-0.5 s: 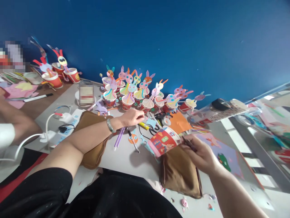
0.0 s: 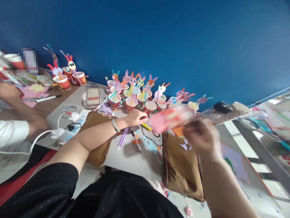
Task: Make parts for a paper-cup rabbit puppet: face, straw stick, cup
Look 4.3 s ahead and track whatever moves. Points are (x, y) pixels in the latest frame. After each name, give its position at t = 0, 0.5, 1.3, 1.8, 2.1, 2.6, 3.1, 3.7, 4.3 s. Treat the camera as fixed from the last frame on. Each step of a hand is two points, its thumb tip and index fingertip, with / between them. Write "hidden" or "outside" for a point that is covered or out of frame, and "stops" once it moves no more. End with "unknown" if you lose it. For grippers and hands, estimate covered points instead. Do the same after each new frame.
red printed paper cup: (170, 119) (147, 121) (149, 115) (150, 116) (151, 116) (148, 115) (147, 114) (150, 115) (150, 116)
small dark scissors: (195, 127) (164, 122) (165, 120) (162, 122) (162, 122) (160, 122) (161, 121) (156, 130) (154, 132)
left hand: (147, 120)/(145, 122) (153, 116)/(153, 120) (152, 125)/(152, 110) (152, 126)/(153, 106) (153, 127)/(152, 109) (153, 113)/(152, 112) (149, 103)/(151, 110) (155, 111)/(153, 114) (155, 112)/(153, 114)
right hand: (178, 130)/(174, 128) (157, 121)/(157, 121) (161, 120)/(159, 123) (158, 121)/(157, 125) (157, 121)/(157, 125) (164, 116)/(158, 122) (153, 121)/(154, 124) (149, 126)/(151, 126) (150, 130)/(149, 127)

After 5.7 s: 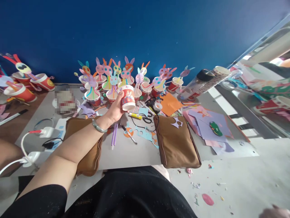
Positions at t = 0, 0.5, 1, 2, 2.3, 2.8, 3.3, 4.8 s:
red printed paper cup: (127, 98) (127, 97) (132, 101) (135, 106) (129, 100) (131, 102) stops
small dark scissors: hidden (166, 109) (137, 118) (150, 110) (139, 117) (137, 118) stops
left hand: (123, 88)/(131, 94) (121, 87)/(130, 95) (132, 93)/(134, 102) (142, 112)/(141, 106) (130, 94)/(135, 102) (131, 95)/(136, 102) (131, 95)/(136, 103) (130, 96)/(134, 101)

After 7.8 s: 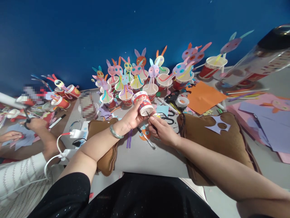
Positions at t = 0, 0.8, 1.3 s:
left hand: (143, 96)/(148, 103) (148, 101)/(147, 103) (146, 100)/(147, 101)

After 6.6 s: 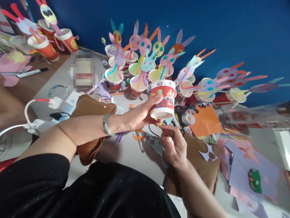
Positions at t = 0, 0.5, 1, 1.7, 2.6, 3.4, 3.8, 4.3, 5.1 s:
red printed paper cup: (162, 99) (162, 105) (164, 106) stops
small dark scissors: (169, 133) (164, 130) (164, 128) (164, 126) stops
left hand: (164, 90)/(169, 108) (170, 100)/(165, 112) (172, 101)/(167, 114) (180, 115)/(170, 113) (178, 116)/(169, 110) (178, 121)/(170, 111) (178, 119)/(170, 110) (177, 118)/(169, 112) (175, 114)/(165, 115)
right hand: (164, 136)/(159, 129) (162, 133)/(159, 140) (162, 128)/(160, 141) (161, 126)/(160, 135) (162, 126)/(163, 135) (166, 126)/(165, 139) (164, 126)/(164, 138) (161, 127)/(164, 135) (160, 126)/(164, 133)

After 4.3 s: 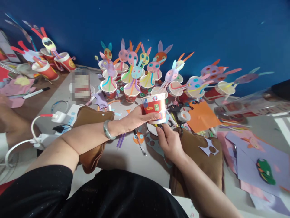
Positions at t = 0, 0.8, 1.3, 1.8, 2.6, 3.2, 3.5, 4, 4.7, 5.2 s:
left hand: (165, 116)/(161, 112) (164, 113)/(158, 116) (163, 109)/(159, 112) (157, 101)/(156, 108) (157, 104)/(157, 111) (157, 103)/(156, 112) (158, 104)/(157, 113) (157, 104)/(156, 113) (158, 105)/(159, 115) (160, 107)/(159, 116)
right hand: (156, 126)/(161, 135) (156, 126)/(161, 132) (161, 122)/(160, 134) (163, 128)/(161, 137) (161, 125)/(156, 132) (161, 125)/(156, 132) (160, 125)/(156, 133) (161, 125)/(157, 133) (161, 125)/(158, 134) (161, 127)/(155, 132)

